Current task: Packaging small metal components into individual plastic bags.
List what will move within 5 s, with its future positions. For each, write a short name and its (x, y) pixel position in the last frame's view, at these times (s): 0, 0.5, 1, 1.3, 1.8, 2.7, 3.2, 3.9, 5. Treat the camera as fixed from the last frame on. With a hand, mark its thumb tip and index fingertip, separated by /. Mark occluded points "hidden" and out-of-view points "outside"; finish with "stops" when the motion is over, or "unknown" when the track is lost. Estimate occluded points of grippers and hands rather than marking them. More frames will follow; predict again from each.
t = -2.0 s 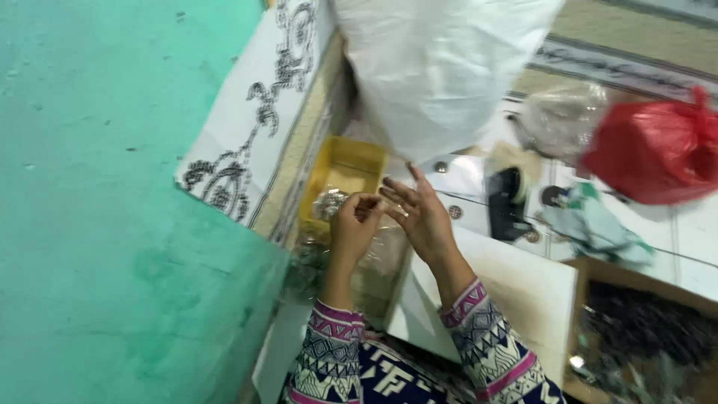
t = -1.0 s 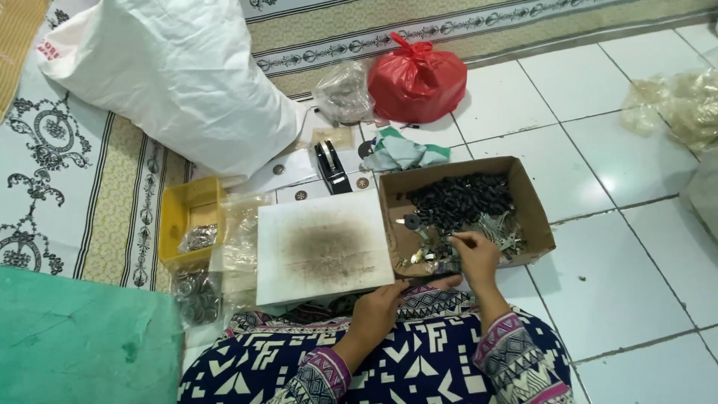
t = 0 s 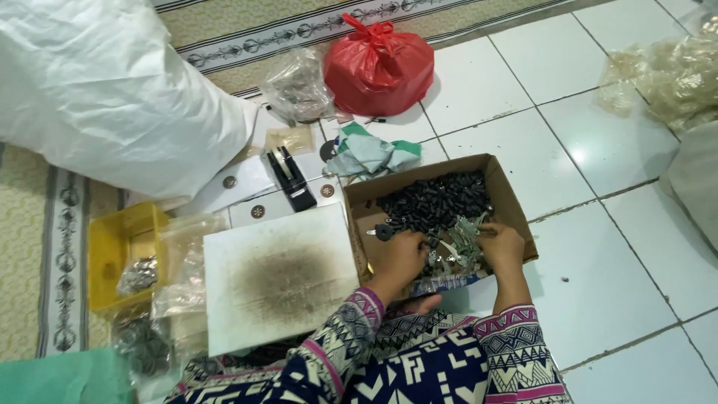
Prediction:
bunch of flat silver metal pieces: hidden (465, 231) (468, 236) (467, 236) (464, 248) (464, 240) (429, 231) (286, 274) (295, 279)
left hand: (423, 249)/(424, 242) (455, 245)/(453, 240) (459, 246)/(458, 239) (464, 248)/(460, 242) (465, 251)/(455, 253) (460, 240)/(452, 238) (425, 229)/(422, 226) (283, 281)/(272, 270) (464, 246)/(465, 240)
right hand: (482, 241)/(484, 231) (479, 242)/(483, 226) (488, 238)/(488, 231) (484, 239)/(484, 242) (476, 251)/(472, 247) (473, 237)/(475, 228) (435, 232)/(439, 217) (298, 278)/(296, 256) (488, 238)/(488, 228)

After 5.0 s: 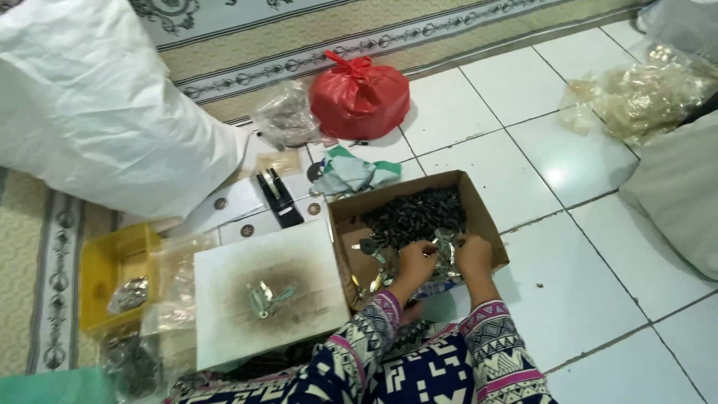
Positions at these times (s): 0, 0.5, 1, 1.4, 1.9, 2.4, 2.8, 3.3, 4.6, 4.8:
bunch of flat silver metal pieces: (444, 249) (441, 241) (437, 239) (435, 236) (443, 237) (444, 237) (443, 234) (438, 234) (263, 284) hidden
left hand: (436, 256)/(436, 250) (441, 256)/(436, 245) (433, 251)/(433, 246) (439, 246)/(437, 252) (442, 252)/(428, 242) (450, 245)/(433, 242) (442, 235)/(434, 234) (435, 233)/(426, 231) (238, 290)/(231, 276) (250, 276)/(248, 265)
right hand: (460, 247)/(459, 238) (459, 249)/(462, 236) (455, 244)/(461, 229) (451, 242)/(453, 231) (446, 252)/(454, 232) (448, 247)/(453, 227) (447, 242)/(456, 218) (449, 239)/(454, 214) (295, 274)/(280, 252) (336, 250)/(327, 230)

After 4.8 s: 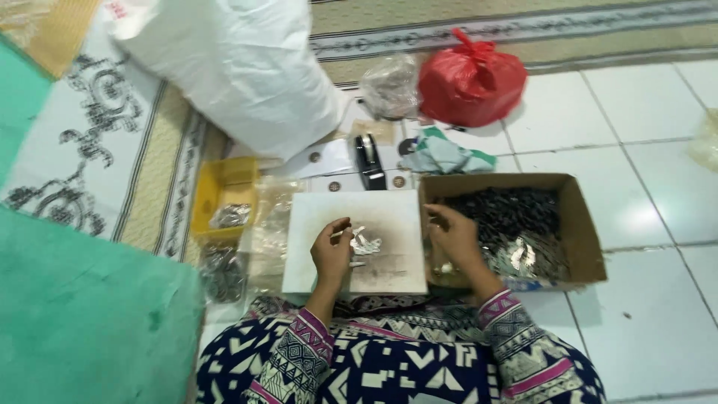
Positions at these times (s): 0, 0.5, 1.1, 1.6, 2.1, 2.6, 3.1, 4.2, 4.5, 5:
bunch of flat silver metal pieces: hidden hidden (526, 244) (524, 249) (530, 253) (529, 250) (527, 248) (431, 245) (365, 251) (361, 249)
left hand: (349, 231)/(347, 221) (517, 257)/(522, 253) (526, 264)/(517, 257) (529, 266)/(519, 264) (526, 252)/(517, 248) (527, 253)/(515, 242) (525, 249)/(509, 239) (424, 248)/(418, 235) (359, 257)/(354, 242) (339, 245)/(340, 231)
right hand: (431, 230)/(427, 208) (552, 263)/(547, 261) (548, 257)/(546, 256) (528, 266)/(533, 257) (536, 263)/(538, 257) (538, 256)/(538, 242) (531, 256)/(535, 240) (437, 247)/(439, 225) (369, 255)/(373, 233) (398, 250)/(394, 229)

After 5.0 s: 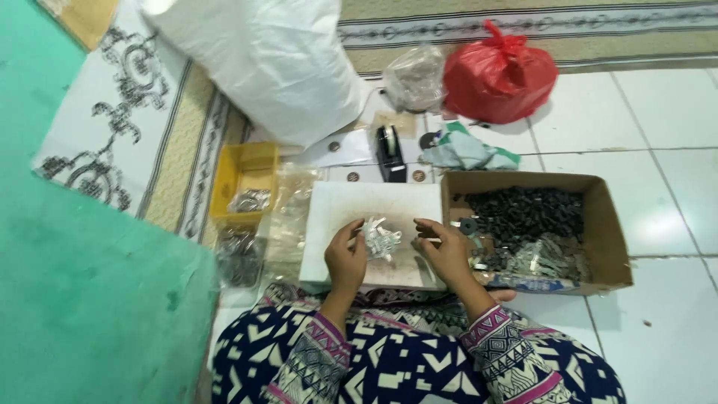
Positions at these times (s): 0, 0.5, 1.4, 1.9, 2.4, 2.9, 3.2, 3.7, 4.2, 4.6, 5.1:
bunch of flat silver metal pieces: hidden hidden (554, 242) (554, 244) (551, 247) (554, 249) (553, 246) (548, 241) (498, 241) (402, 247) (396, 238)
left hand: (360, 235)/(362, 220) (508, 251)/(513, 243) (549, 265)/(541, 254) (547, 270)/(543, 264) (538, 266)/(539, 258) (541, 253)/(538, 242) (544, 244)/(539, 242) (548, 241)/(536, 236) (501, 247)/(490, 230) (406, 253)/(394, 237) (380, 228)/(380, 215)
right hand: (419, 242)/(416, 221) (580, 257)/(579, 247) (569, 258)/(581, 244) (563, 264)/(563, 260) (558, 266)/(554, 270) (565, 261)/(558, 262) (552, 261)/(552, 259) (552, 249)/(558, 239) (499, 245)/(504, 234) (406, 255)/(407, 243) (419, 247)/(418, 232)

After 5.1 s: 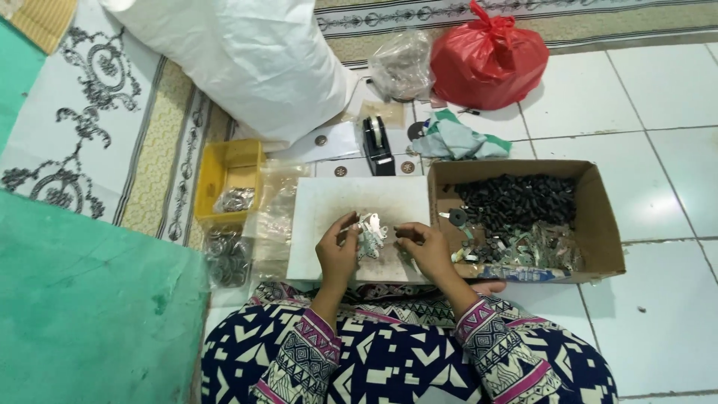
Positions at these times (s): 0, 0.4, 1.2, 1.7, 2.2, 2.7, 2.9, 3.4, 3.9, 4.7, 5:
bunch of flat silver metal pieces: hidden hidden (538, 236) (539, 232) (549, 232) (549, 238) (549, 237) (550, 233) (556, 232) (570, 230) (535, 227)
left hand: (354, 227)/(354, 213) (469, 228)/(471, 218) (540, 244)/(519, 236) (542, 237)/(523, 232) (555, 234)/(528, 228) (545, 230)/(530, 228) (530, 224)/(525, 225) (555, 243)/(540, 230) (557, 243)/(546, 236) (557, 235)/(550, 229) (525, 229)/(520, 221)
right hand: (398, 243)/(396, 228) (539, 225)/(540, 211) (552, 247)/(549, 231) (551, 244)/(555, 235) (565, 246)/(561, 236) (548, 241)/(553, 237) (554, 242)/(560, 235) (554, 240)/(560, 231) (561, 236)/(566, 227) (574, 234)/(578, 221) (536, 227)/(539, 212)

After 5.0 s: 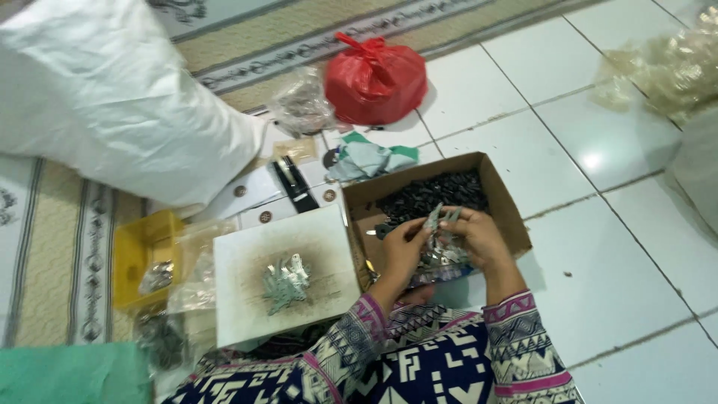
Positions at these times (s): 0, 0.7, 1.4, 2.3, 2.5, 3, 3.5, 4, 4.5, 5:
bunch of flat silver metal pieces: (440, 224) (274, 267) hidden hidden hidden hidden hidden hidden hidden hidden
left hand: (429, 230)/(425, 222) (257, 282)/(252, 272) (382, 238)/(383, 227) (442, 252)/(440, 242) (441, 248)/(441, 237) (446, 257)/(436, 242) (443, 258)/(438, 247) (448, 249)/(445, 248) (441, 222)/(441, 217) (461, 242)/(445, 224)
right hand: (439, 225)/(442, 209) (295, 274)/(291, 250) (466, 227)/(463, 211) (455, 231)/(457, 229) (457, 232)/(463, 226) (482, 220)/(477, 207) (460, 249)/(460, 243) (458, 244)/(459, 242) (453, 229)/(457, 224) (463, 222)/(466, 214)

